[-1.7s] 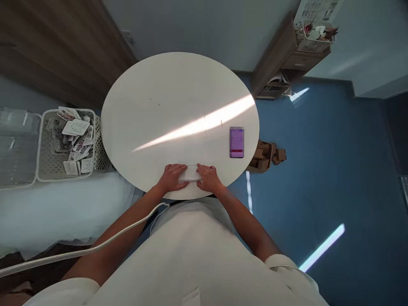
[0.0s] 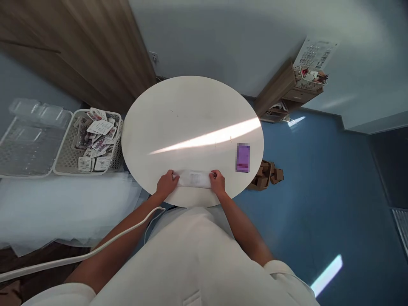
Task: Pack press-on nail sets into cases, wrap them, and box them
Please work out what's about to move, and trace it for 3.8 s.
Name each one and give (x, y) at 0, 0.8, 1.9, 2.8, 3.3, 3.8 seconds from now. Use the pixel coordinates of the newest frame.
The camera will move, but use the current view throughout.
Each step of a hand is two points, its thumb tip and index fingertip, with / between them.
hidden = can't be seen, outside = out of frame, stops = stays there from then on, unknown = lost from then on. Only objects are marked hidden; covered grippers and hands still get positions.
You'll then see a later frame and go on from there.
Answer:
left hand: (178, 176)/(175, 175) (190, 187)/(193, 176) (180, 180)/(181, 179) (187, 198)/(196, 183) (188, 198)/(195, 179) (187, 199)/(197, 186)
right hand: (211, 174)/(210, 172) (199, 189)/(196, 179) (201, 180)/(201, 176) (207, 180)/(210, 176) (199, 179)/(200, 178) (203, 183)/(204, 173)

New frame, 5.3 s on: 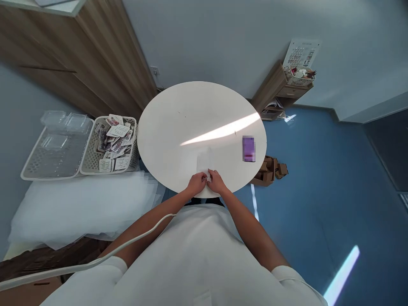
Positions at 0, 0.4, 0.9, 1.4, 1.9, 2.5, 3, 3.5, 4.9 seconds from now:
white foam-wrapped nail case: (207, 176) (204, 175) (205, 175) (203, 179) (204, 176) (204, 173) (205, 173) (190, 168) (151, 148)
left hand: (205, 180)/(207, 179) (205, 190)/(208, 181) (205, 183)/(205, 173) (200, 189)/(204, 174) (199, 177)/(198, 173) (200, 176)/(198, 176) (199, 179)/(195, 174) (187, 177)/(183, 171) (153, 167)/(144, 158)
right hand: (208, 182)/(207, 170) (208, 174)/(207, 170) (209, 181)/(207, 169) (208, 189)/(205, 178) (208, 173)/(209, 173) (207, 174)/(206, 173) (209, 181)/(210, 173) (194, 179)/(195, 169) (157, 165)/(162, 150)

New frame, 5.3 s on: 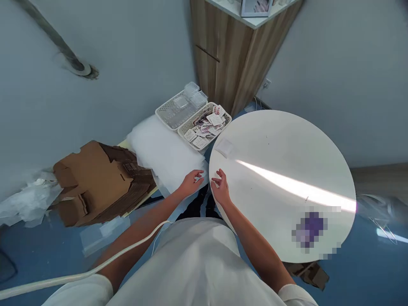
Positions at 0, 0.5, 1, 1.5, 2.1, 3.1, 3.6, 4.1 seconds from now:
brown cardboard mailer box: (91, 179) (91, 179) (91, 177) (90, 182) (76, 179) (84, 184) (104, 176) (199, 170)
left hand: (204, 178)/(204, 172) (149, 197)/(151, 188) (102, 210)/(104, 203) (101, 213)/(103, 202) (77, 206)/(93, 204) (61, 211)/(54, 202) unknown
right hand: (213, 182)/(219, 169) (172, 198)/(169, 189) (128, 184)/(128, 176) (112, 180)/(117, 178) (112, 202)/(109, 204) (111, 197)/(117, 173) (133, 193)/(142, 173) (221, 205)/(231, 189)

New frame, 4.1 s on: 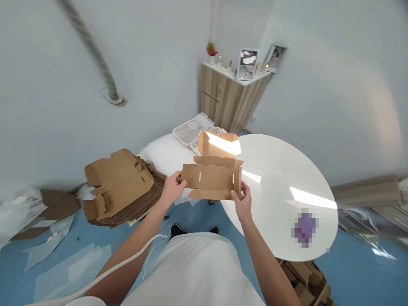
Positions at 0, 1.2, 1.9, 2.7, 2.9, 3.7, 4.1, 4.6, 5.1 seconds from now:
brown cardboard mailer box: (215, 168) (265, 189) (267, 187) (261, 195) (261, 198) (256, 199) (251, 197) (251, 202) (254, 200)
left hand: (184, 183)/(187, 175) (240, 196)/(242, 182) (238, 197)/(242, 201) (235, 204)/(238, 204) (235, 207)/(251, 197) (232, 205)/(247, 194) (225, 199)/(229, 188) (234, 206)/(235, 195) (236, 199)/(232, 196)
right hand: (234, 192)/(240, 182) (267, 222)/(275, 224) (282, 200)/(280, 203) (271, 207)/(269, 210) (269, 213)/(268, 215) (244, 225)/(257, 205) stops

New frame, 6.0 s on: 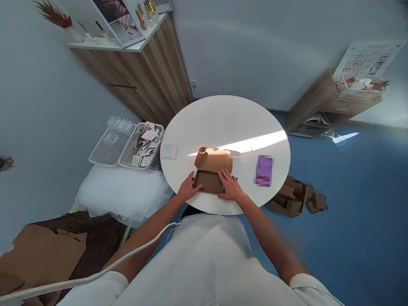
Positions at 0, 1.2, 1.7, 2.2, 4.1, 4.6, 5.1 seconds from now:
white foam-wrapped nail case: (169, 152) (169, 152) (169, 152) (169, 152) (171, 154) (173, 164) (220, 162)
brown cardboard mailer box: (212, 172) (220, 172) (221, 173) (222, 171) (222, 166) stops
left hand: (201, 186)/(195, 173) (216, 195)/(209, 170) (208, 196)/(204, 180) (212, 195)/(205, 180) (166, 163)/(167, 154) (168, 168)/(170, 165) (212, 166)/(212, 162)
right hand: (219, 197)/(218, 173) (232, 185)/(234, 184) (234, 185)/(235, 185) (227, 196)/(236, 181) unknown

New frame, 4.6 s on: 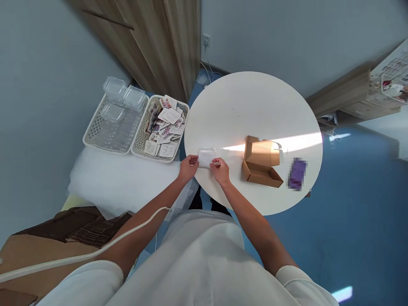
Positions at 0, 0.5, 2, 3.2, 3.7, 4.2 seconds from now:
white foam-wrapped nail case: (206, 158) (275, 169) (261, 184) (261, 184) hidden hidden
brown cardboard mailer box: (261, 164) (261, 164) (261, 164) (260, 177) (258, 178) (251, 179)
left hand: (199, 162)/(199, 158) (260, 170)/(259, 165) (251, 179)/(245, 173) (245, 162)/(250, 166) (251, 179)/(245, 170) (243, 185)/(238, 172)
right hand: (213, 164)/(213, 163) (278, 176)/(276, 172) (285, 185)/(285, 179) (287, 191)/(281, 176) (283, 199)/(281, 183) (263, 202)/(266, 187)

